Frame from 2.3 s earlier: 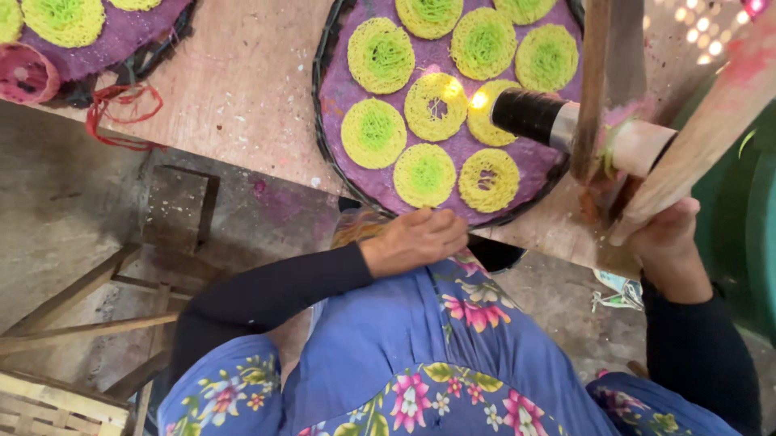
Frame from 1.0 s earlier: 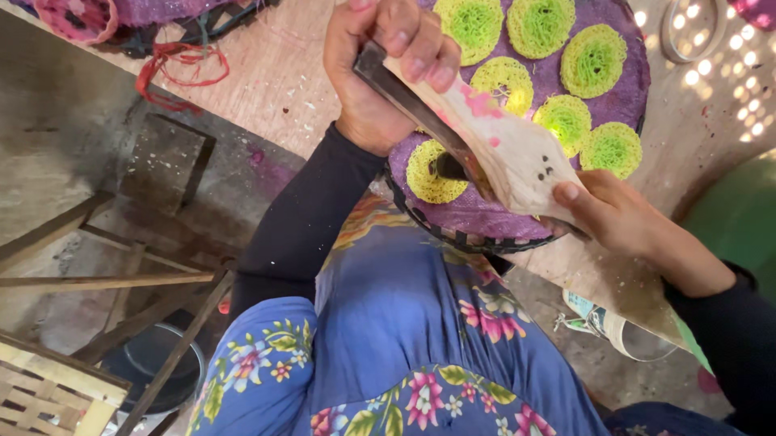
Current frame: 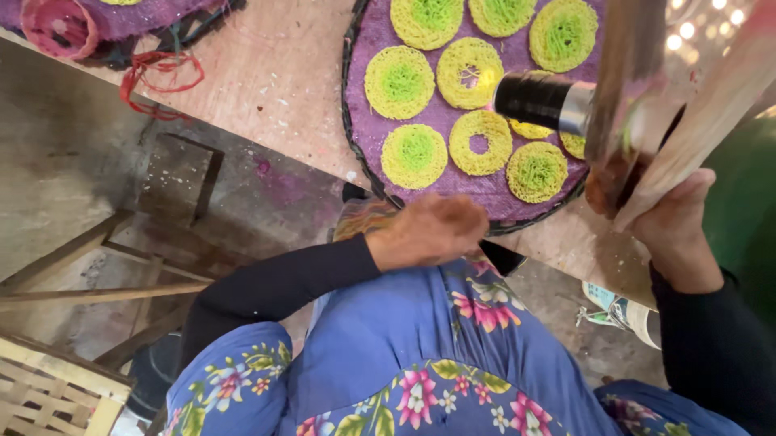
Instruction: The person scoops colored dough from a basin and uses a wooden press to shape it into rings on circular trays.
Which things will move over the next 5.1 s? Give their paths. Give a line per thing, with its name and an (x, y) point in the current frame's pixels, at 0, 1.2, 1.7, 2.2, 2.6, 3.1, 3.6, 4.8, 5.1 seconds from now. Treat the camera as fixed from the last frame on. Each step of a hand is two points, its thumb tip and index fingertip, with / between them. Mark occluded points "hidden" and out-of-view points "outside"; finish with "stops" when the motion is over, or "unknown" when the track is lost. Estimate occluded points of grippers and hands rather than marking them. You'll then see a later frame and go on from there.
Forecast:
wooden dough press: (643, 121) (585, 91) (543, 75) (536, 68) (483, 105) (480, 87) (694, 35) (640, 121) (640, 121)
round tray with purple cloth and yellow-green dough rings: (479, 97) (479, 97) (479, 97) (479, 97) (479, 97) (479, 97) (479, 97) (359, 85) outside
right hand: (717, 187)/(617, 167) (654, 141)/(591, 177) (602, 123)/(592, 163) (595, 125)/(575, 137) (549, 138)/(547, 162) (547, 120)/(534, 114) (647, 116)/(676, 112) (583, 10)/outside outside

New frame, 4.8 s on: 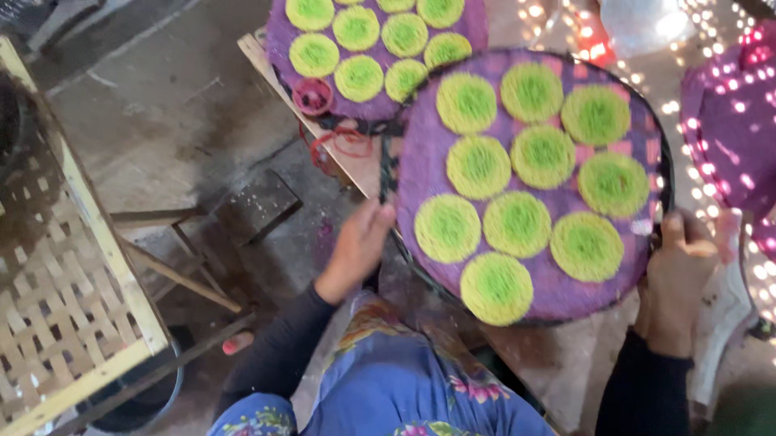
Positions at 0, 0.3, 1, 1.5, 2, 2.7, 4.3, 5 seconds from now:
wooden dough press: (725, 303) (725, 303) (725, 303) (725, 303) (755, 290) hidden hidden hidden
round tray with purple cloth and yellow-green dough rings: (527, 188) (414, 69) (370, 50) (376, 28) stops
stack of yellow and blue plastic molds: hidden hidden hidden hidden hidden outside outside (76, 257)
left hand: (389, 209)/(387, 209) (293, 101)/(303, 104) (281, 90)/(268, 102) (396, 214)/(393, 197) (454, 272)/(452, 263) (393, 296)/(393, 280) outside (146, 276)/(107, 212)
right hand: (671, 215)/(664, 205) (566, 111)/(561, 98) (508, 92)/(512, 81) (529, 204)/(529, 198) (674, 237)/(683, 233) (478, 233)/(480, 223) unknown

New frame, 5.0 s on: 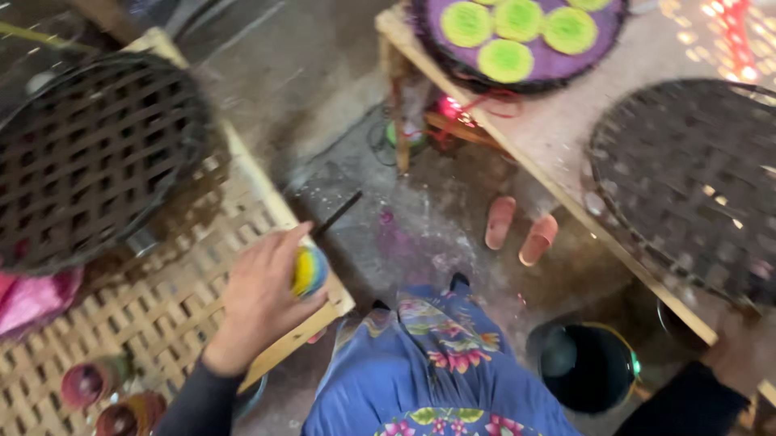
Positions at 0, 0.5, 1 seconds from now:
stack of yellow and blue plastic molds: (306, 271) (563, 224) (588, 162)
left hand: (324, 287)/(306, 224) (550, 254)/(620, 218) (525, 148)/(562, 155)

